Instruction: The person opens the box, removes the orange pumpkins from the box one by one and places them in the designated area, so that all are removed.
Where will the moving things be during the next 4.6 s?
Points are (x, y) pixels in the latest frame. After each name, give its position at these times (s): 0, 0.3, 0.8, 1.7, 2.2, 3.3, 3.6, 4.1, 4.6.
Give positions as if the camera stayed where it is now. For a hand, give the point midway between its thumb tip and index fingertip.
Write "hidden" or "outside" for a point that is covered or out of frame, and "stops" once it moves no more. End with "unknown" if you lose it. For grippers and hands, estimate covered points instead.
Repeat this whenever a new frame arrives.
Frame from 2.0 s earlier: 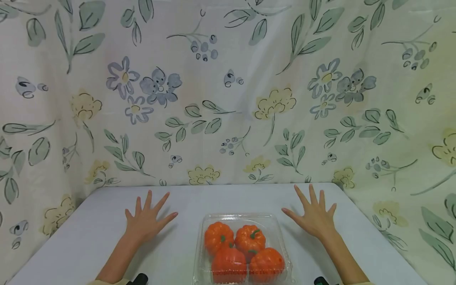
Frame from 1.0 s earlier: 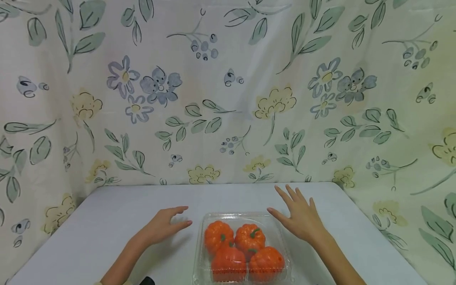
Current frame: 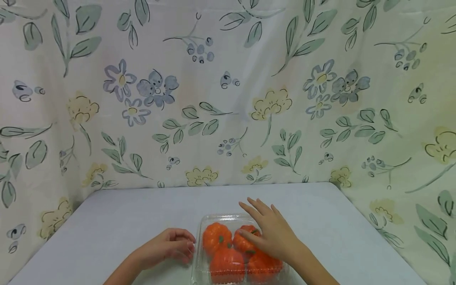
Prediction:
left hand: (192, 245) (191, 248) (191, 261) (194, 273) (195, 278) (195, 281) (194, 281) (193, 278) (195, 260)
right hand: (238, 219) (228, 227) (215, 239) (198, 260) (198, 265) (198, 264) (199, 265) (200, 263) (202, 261)

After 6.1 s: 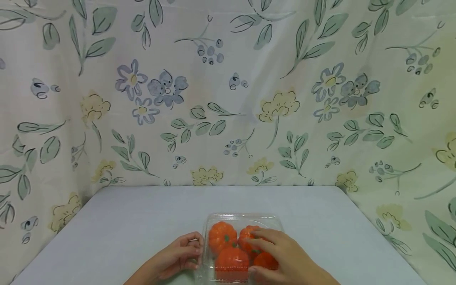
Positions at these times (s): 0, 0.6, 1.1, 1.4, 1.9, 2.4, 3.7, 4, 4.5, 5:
right hand: (246, 257) (272, 241) (290, 236) (291, 246) (298, 265) (299, 273) (300, 275) stops

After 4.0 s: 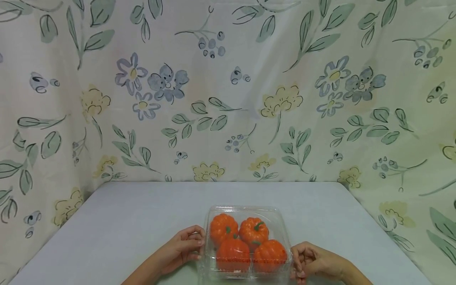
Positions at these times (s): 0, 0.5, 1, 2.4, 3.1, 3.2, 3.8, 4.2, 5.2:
left hand: (202, 242) (202, 241) (203, 240) (203, 240) (202, 238) (202, 238) (203, 236) (206, 234) (206, 225)
right hand: (301, 273) (300, 273) (301, 273) (299, 252) (297, 244) (297, 243) (296, 240) (294, 230) (290, 208)

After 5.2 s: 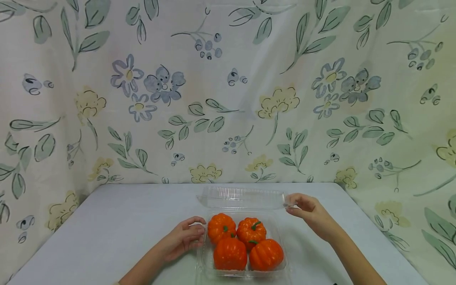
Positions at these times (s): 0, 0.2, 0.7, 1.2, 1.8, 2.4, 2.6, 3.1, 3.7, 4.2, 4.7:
clear plastic clamshell box: (244, 237) (244, 236) (243, 233) stops
right hand: (288, 209) (287, 204) (284, 192) (278, 182) (277, 184) (274, 188) (274, 190) (273, 195) stops

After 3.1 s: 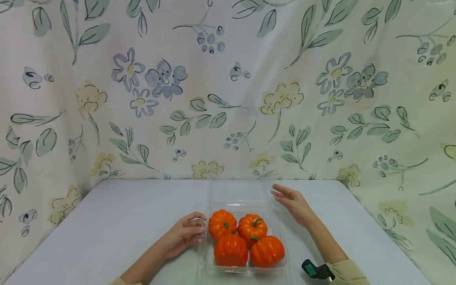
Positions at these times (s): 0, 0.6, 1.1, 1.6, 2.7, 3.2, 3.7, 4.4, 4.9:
right hand: (274, 192) (274, 195) (274, 197) (274, 195) (263, 204) (258, 213) (254, 222) (253, 225) (249, 226)

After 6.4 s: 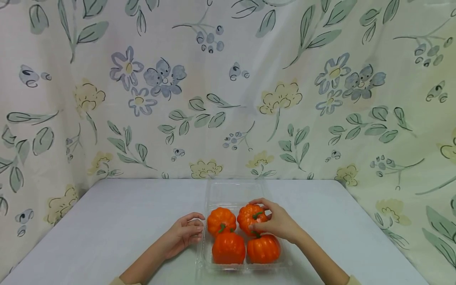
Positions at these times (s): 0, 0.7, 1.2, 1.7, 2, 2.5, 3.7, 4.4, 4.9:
small orange pumpkin: (252, 219) (254, 215) (256, 213) (258, 210) (259, 208) (261, 205) (275, 196) (283, 194) (288, 193)
right hand: (249, 218) (251, 212) (254, 209) (256, 207) (256, 206) (261, 203) (276, 193) (284, 191) (289, 190)

